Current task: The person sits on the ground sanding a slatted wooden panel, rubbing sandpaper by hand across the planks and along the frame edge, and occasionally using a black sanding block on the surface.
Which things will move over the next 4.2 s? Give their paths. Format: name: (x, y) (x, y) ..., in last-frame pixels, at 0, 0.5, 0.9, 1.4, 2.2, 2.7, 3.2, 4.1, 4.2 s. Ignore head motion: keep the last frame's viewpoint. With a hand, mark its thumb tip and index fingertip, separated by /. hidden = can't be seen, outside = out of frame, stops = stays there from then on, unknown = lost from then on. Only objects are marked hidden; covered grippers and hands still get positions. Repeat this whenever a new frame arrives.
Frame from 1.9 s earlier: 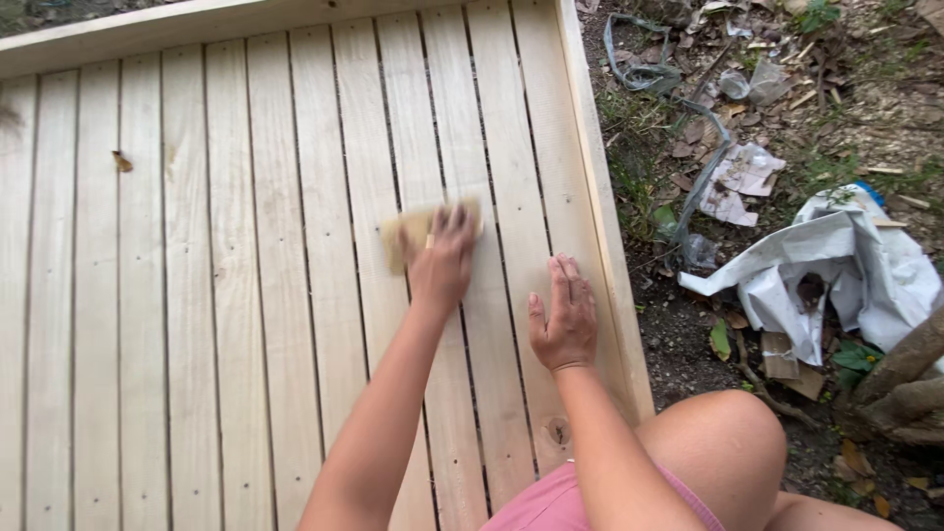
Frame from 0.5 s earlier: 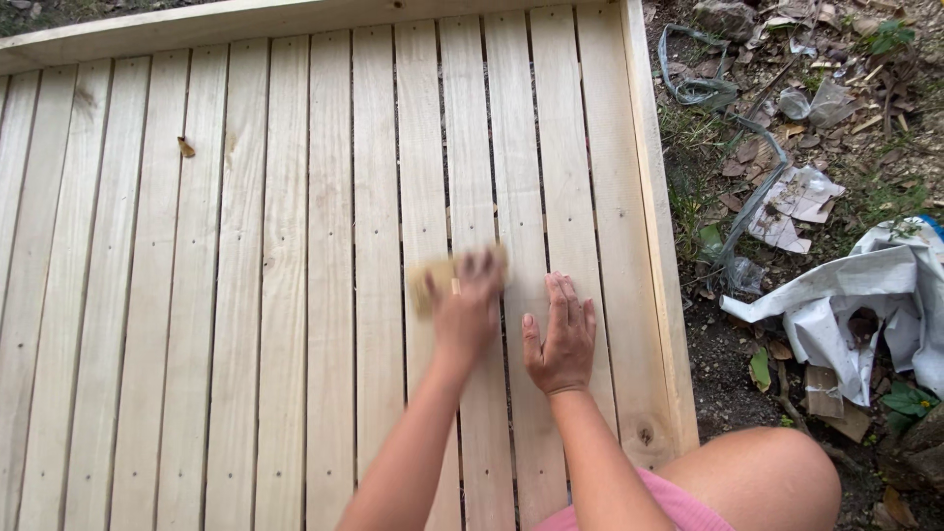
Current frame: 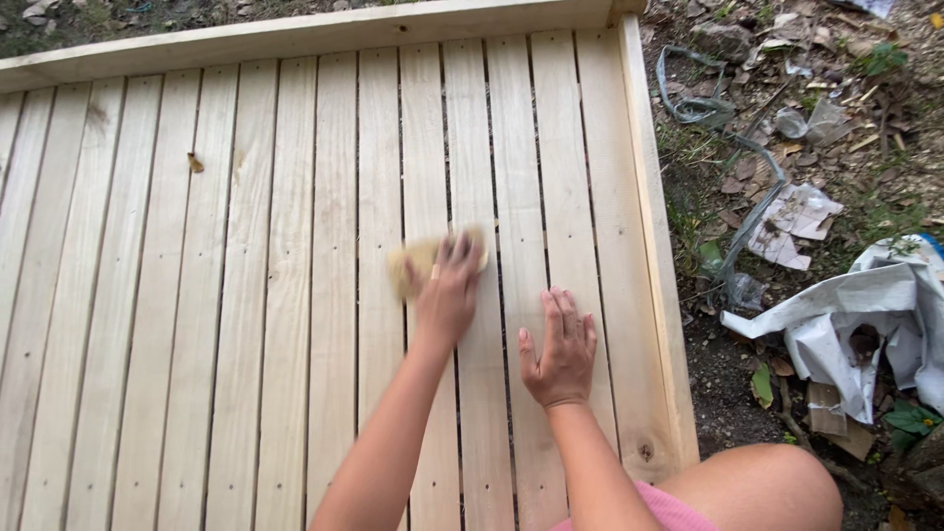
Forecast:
sandpaper sheet, black with tan backing: (437, 261) (410, 311) (397, 317) (392, 313) (403, 312) (421, 452) (440, 252) (434, 325) (433, 381)
left hand: (474, 274)/(477, 244) (444, 319)/(450, 282) (434, 330)/(437, 293) (427, 320)/(429, 288) (437, 315)/(438, 282) (455, 464)/(462, 423) (479, 251)/(480, 229) (470, 338)/(470, 304) (471, 395)/(473, 357)
right hand: (525, 332)/(548, 292) (531, 328)/(551, 291) (530, 326)/(550, 289) (507, 335)/(521, 287) (488, 351)/(505, 304) (520, 350)/(529, 310) (546, 347)/(556, 307) (567, 337)/(585, 298) (557, 337)/(574, 298)

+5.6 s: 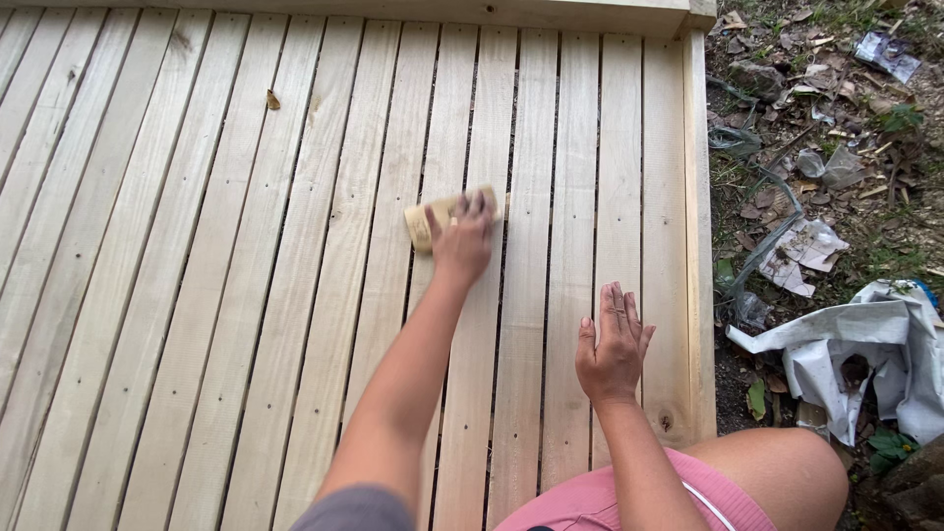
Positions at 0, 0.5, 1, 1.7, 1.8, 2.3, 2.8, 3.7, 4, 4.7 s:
sandpaper sheet, black with tan backing: (451, 218) (451, 384) (554, 232) (547, 251) (543, 262) (538, 302) (543, 260) (533, 266) (526, 347) (559, 176)
left hand: (489, 220)/(490, 193) (483, 402)/(493, 370) (561, 191)/(564, 201) (470, 247)/(449, 219) (471, 248)/(450, 218) (474, 259)/(451, 224) stops
right hand: (588, 321)/(608, 287) (551, 322)/(562, 289) (578, 304)/(616, 269) (545, 257)/(557, 274) (530, 278)/(547, 284) (529, 306)/(538, 294) (535, 273)/(543, 270) (527, 285)/(538, 281) (519, 355)/(528, 337) (555, 186)/(564, 190)

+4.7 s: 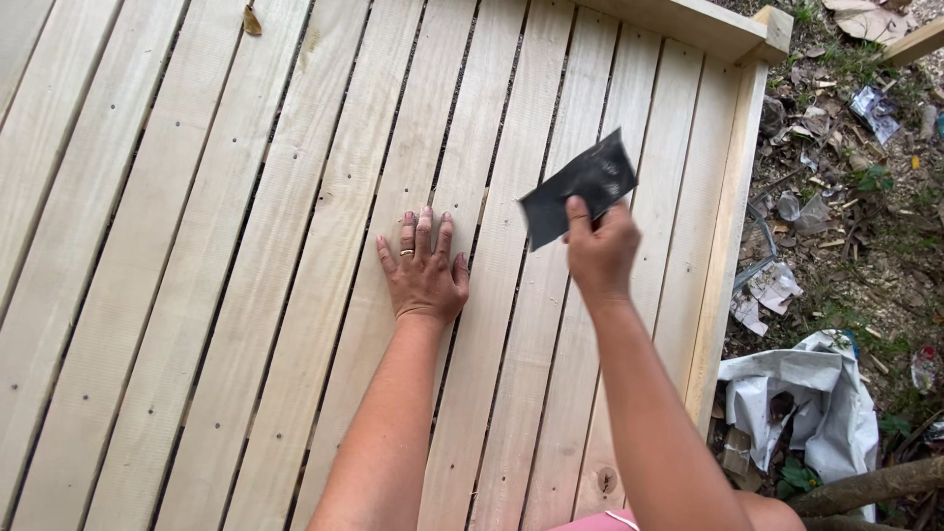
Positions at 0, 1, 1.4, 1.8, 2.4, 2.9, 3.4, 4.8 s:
sandpaper sheet, black with tan backing: (578, 189) (567, 246) (552, 260) (557, 257) (543, 297) (533, 290) (540, 259) (534, 276)
right hand: (573, 200)/(580, 205) (542, 276)/(547, 279) (536, 289)/(543, 291) (540, 292)/(547, 294) (543, 329)/(530, 279) (515, 326)/(545, 281) (517, 295)/(543, 244) (544, 271)/(554, 236)

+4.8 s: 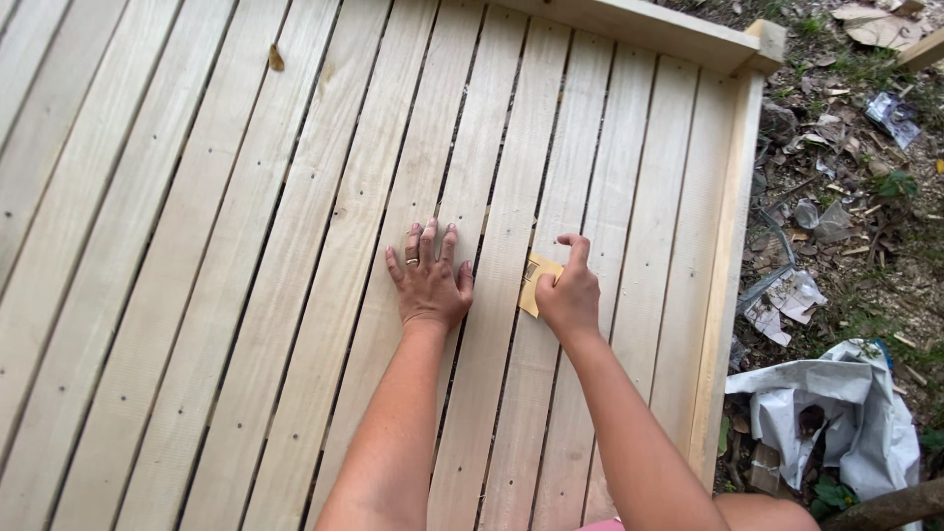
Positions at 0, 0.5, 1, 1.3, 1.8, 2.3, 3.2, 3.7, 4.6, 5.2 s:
sandpaper sheet, black with tan backing: (543, 286) (522, 279) (497, 265) (490, 291) (492, 266) (494, 290) (479, 353) (495, 330) (500, 319) (580, 236)
left hand: (465, 265)/(449, 225) (516, 288)/(514, 256) (485, 283)/(491, 260) (478, 302)/(488, 277) (479, 289)/(486, 272) (481, 298)/(494, 278) (470, 364)/(483, 338) (483, 342)/(497, 318) (495, 331)/(506, 311) (488, 250)/(488, 240)
right hand: (552, 281)/(562, 247) (533, 273)/(550, 250) (534, 314)/(548, 292) (531, 316)/(546, 292) (529, 319)/(544, 294) (530, 319)/(545, 295) (534, 320)/(549, 296) (540, 319)/(554, 296) stops

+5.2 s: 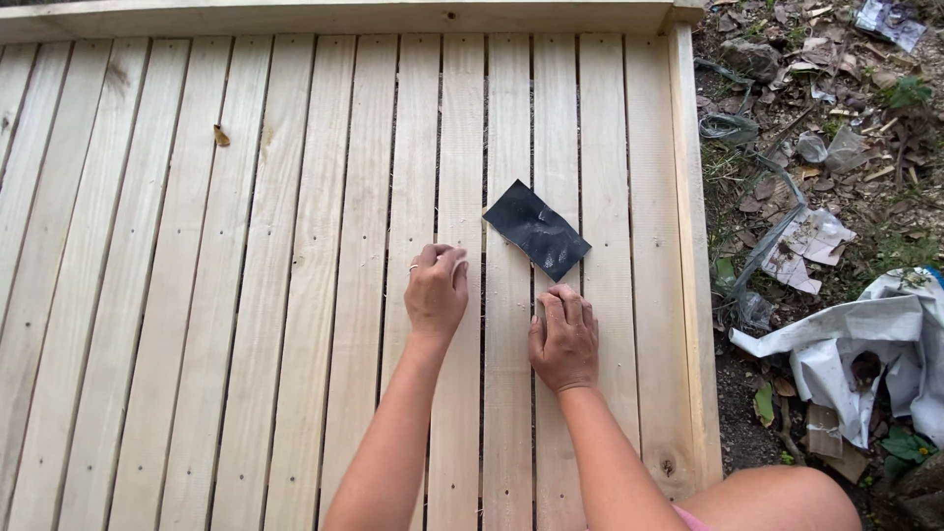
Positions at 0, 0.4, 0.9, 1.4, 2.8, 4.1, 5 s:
sandpaper sheet, black with tan backing: (537, 230) (537, 230) (537, 230) (537, 230) (435, 314) (414, 181) (399, 268)
left hand: (465, 262)/(464, 252) (479, 259)/(477, 261) (485, 307)/(484, 255) (370, 286)/(344, 252) (393, 300)/(368, 260) (436, 187)/(423, 157) (413, 277)/(406, 244)
right hand: (537, 320)/(542, 296) (533, 319)/(539, 296) (539, 320)/(543, 296) (554, 317)/(558, 293) (468, 298)/(475, 303) (499, 293)/(497, 268) (486, 318)/(494, 285)

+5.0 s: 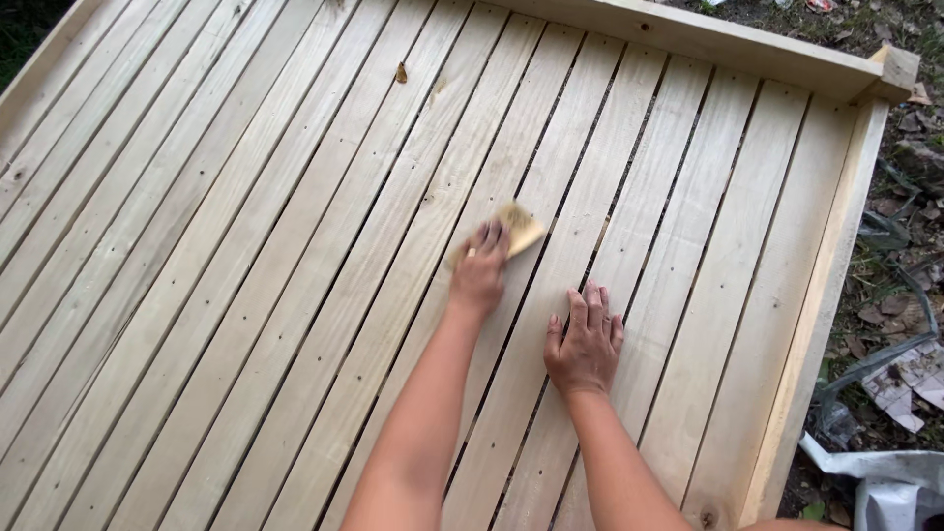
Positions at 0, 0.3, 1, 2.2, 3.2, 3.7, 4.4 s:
sandpaper sheet, black with tan backing: (497, 240) (450, 348) (512, 252) (466, 379) (520, 228) (454, 396) (461, 317)
left hand: (500, 256)/(506, 224) (444, 379)/(456, 334) (516, 273)/(519, 239) (465, 405)/(470, 362) (531, 244)/(527, 211) (462, 417)/(459, 374) (461, 345)/(463, 309)

